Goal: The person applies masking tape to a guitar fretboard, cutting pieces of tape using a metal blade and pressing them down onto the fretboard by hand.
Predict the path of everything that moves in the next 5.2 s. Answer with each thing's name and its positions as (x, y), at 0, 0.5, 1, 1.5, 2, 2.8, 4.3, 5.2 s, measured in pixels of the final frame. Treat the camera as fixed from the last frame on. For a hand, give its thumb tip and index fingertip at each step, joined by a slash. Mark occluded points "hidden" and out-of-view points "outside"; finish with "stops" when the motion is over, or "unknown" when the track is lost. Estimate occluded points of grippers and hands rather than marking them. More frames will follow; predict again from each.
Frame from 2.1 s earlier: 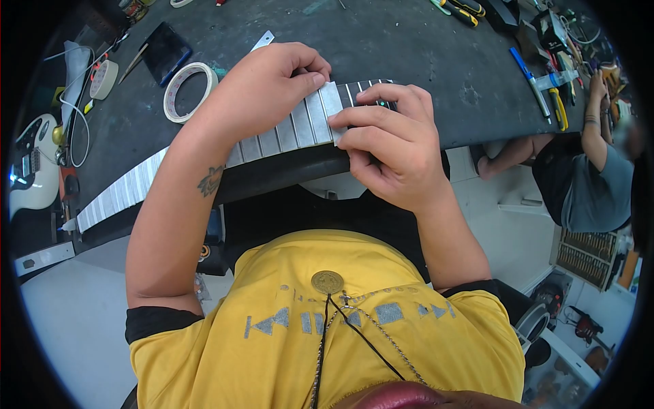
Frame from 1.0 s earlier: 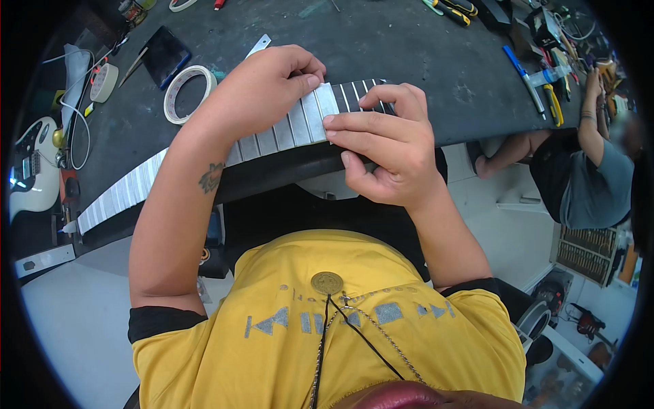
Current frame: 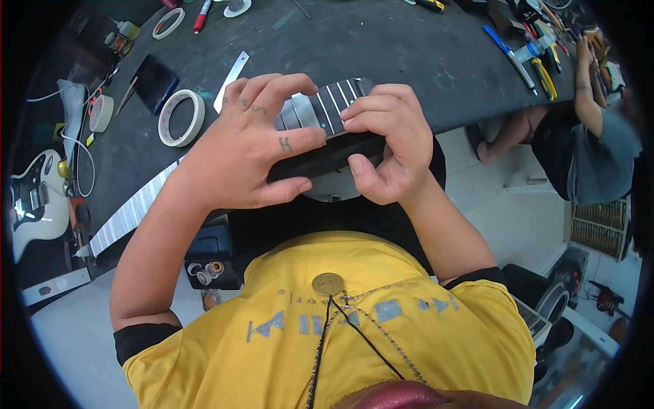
metal snap-off blade: (231, 81) (231, 81) (231, 81) (231, 81) (229, 70) (269, 128) (315, 191) (255, 71)
left hand: (297, 182)/(312, 141) (303, 182)/(306, 137) (303, 137)/(293, 95) (243, 83)/(239, 73) (228, 87)/(212, 87) (278, 120)/(274, 117) (295, 205)/(291, 195) (281, 121)/(279, 94)
right hand: (353, 156)/(353, 126) (351, 153)/(353, 123) (348, 153)/(351, 129) (348, 156)/(351, 128) (345, 157)/(348, 131) (343, 150)/(343, 127) (346, 142)/(345, 125) (313, 93)/(320, 88)

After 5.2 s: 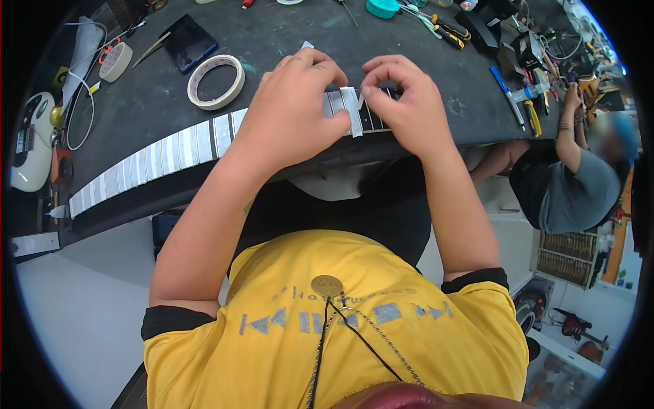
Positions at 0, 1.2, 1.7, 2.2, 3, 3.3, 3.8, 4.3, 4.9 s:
narrow sliver of masking tape: (361, 103) (424, 101) (406, 137) (346, 155) (281, 164) (280, 164) (240, 133) stops
left hand: (332, 107)/(336, 83) (349, 130)/(335, 90) (345, 130)/(336, 91) (314, 155)/(321, 145) (251, 159)/(249, 145) (251, 170)/(258, 159) (220, 115)/(228, 104) (229, 104)/(224, 106) (230, 106)/(222, 111)
right hand: (367, 90)/(369, 88) (439, 98)/(436, 95) (425, 139)/(424, 131) (363, 159)/(361, 152) (294, 167)/(295, 159) (286, 166)/(288, 156) (258, 168)/(246, 164) (245, 160)/(236, 157) (248, 163)/(239, 157)

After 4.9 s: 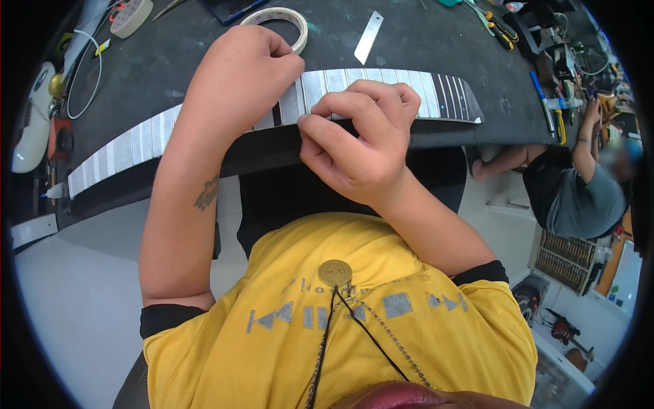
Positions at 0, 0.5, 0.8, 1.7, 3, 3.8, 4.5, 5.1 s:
left hand: (295, 65)/(279, 71) (294, 67)/(278, 70) (293, 66)/(276, 71) (295, 68)/(278, 70) (279, 75)/(284, 69) (290, 80)/(277, 84) (295, 125)/(288, 84) (294, 117)/(294, 70)
right hand: (314, 136)/(312, 127) (313, 135)/(313, 129) (311, 134)/(310, 128) (315, 128)/(312, 114) (310, 135)/(313, 133) (313, 137)/(317, 139) (332, 149)/(327, 146) (332, 151)/(331, 146)

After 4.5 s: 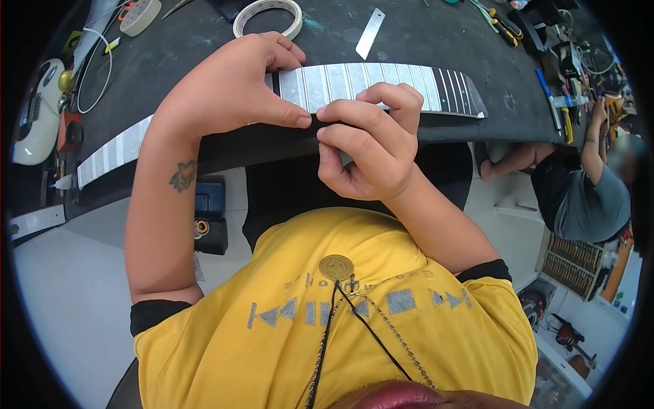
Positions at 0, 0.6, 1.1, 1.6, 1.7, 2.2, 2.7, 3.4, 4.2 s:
cream masking tape roll: (268, 22) (268, 22) (269, 22) (383, 70) (375, 73) (355, 96) (366, 105) (367, 115) (322, 65)
left hand: (297, 117)/(291, 79) (297, 110)/(297, 65) (245, 45)/(258, 17) (368, 127)/(377, 98) (366, 137)/(380, 110) (366, 174)/(402, 152) (373, 178)/(400, 160) (378, 170)/(389, 150) (355, 126)/(373, 100)
right hand: (333, 140)/(327, 136) (332, 142)/(330, 136) (439, 153)/(446, 145) (436, 114)/(450, 91) (429, 122)/(441, 102) (421, 150)/(431, 134) (433, 158)/(450, 150) (433, 144)/(446, 135) (392, 129)/(417, 100)

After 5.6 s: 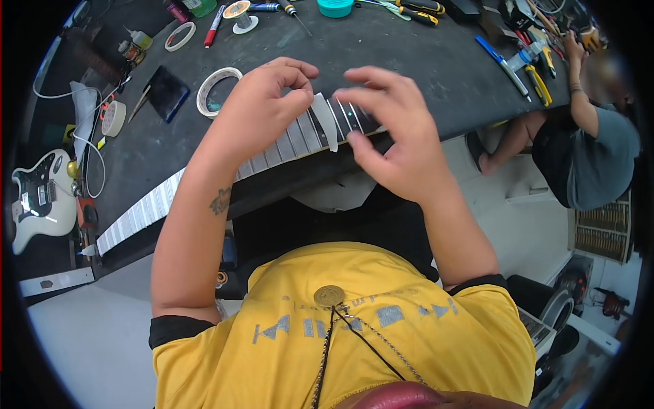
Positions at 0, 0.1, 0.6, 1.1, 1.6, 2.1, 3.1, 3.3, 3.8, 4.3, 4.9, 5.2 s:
metal snap-off blade: (263, 80) (263, 80) (263, 80) (263, 80) (263, 80) (263, 80) (263, 80) (263, 80) (263, 80) (263, 80) (263, 80) (270, 93)
cream masking tape roll: (222, 92) (222, 92) (222, 92) (222, 92) (222, 92) (222, 92) (222, 92) (222, 92) (222, 92) (222, 92) (212, 83) (202, 93)
left hand: (305, 91)/(302, 98) (301, 95)/(299, 102) (301, 96)/(300, 97) (301, 97)/(300, 95) (300, 97)/(300, 97) (300, 98)/(298, 98) (301, 159)/(312, 135) (309, 169)/(316, 137) (311, 186)/(318, 148) (318, 138)/(307, 106) (236, 95)/(229, 94) (253, 95)/(247, 88)
right hand: (356, 135)/(342, 101) (345, 146)/(329, 129) (339, 156)/(329, 149) (337, 156)/(328, 149) (335, 156)/(328, 149) (339, 156)/(325, 139) (369, 162)/(360, 110) (368, 159)/(361, 111) (365, 156)/(359, 116) (366, 153)/(360, 118) stops

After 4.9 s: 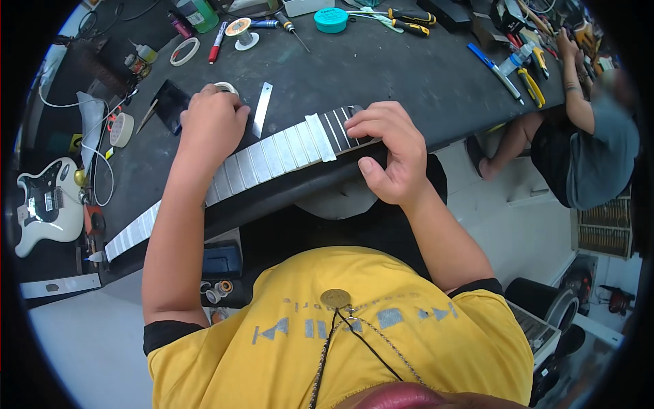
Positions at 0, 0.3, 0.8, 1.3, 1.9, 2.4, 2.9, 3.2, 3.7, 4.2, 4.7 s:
metal snap-off blade: (262, 109) (270, 118) (288, 137) (298, 138) (306, 149) (329, 184) (277, 131) (251, 105) stops
cream masking tape roll: (218, 98) (208, 107) (214, 106) stops
narrow sliver of masking tape: hidden hidden hidden hidden hidden hidden hidden (323, 129) (314, 87) (321, 61) (315, 55)
left hand: (241, 110)/(234, 109) (257, 109)/(251, 103) (289, 132)/(284, 125) (298, 133)/(293, 130) (308, 146)/(299, 140) (327, 199)/(320, 184) (295, 127)/(290, 112) (310, 154)/(302, 124) (299, 152)/(302, 124) (325, 153)/(307, 121) (330, 162)/(306, 114)
right hand: (360, 162)/(356, 133) (359, 161)/(356, 133) (367, 149)/(363, 126) (360, 153)/(357, 130) (362, 152)/(359, 130) (361, 151)/(359, 130) (343, 158)/(338, 152) (331, 127)/(332, 122) (311, 66)/(318, 66) (326, 53)/(327, 53) (324, 45)/(325, 42)

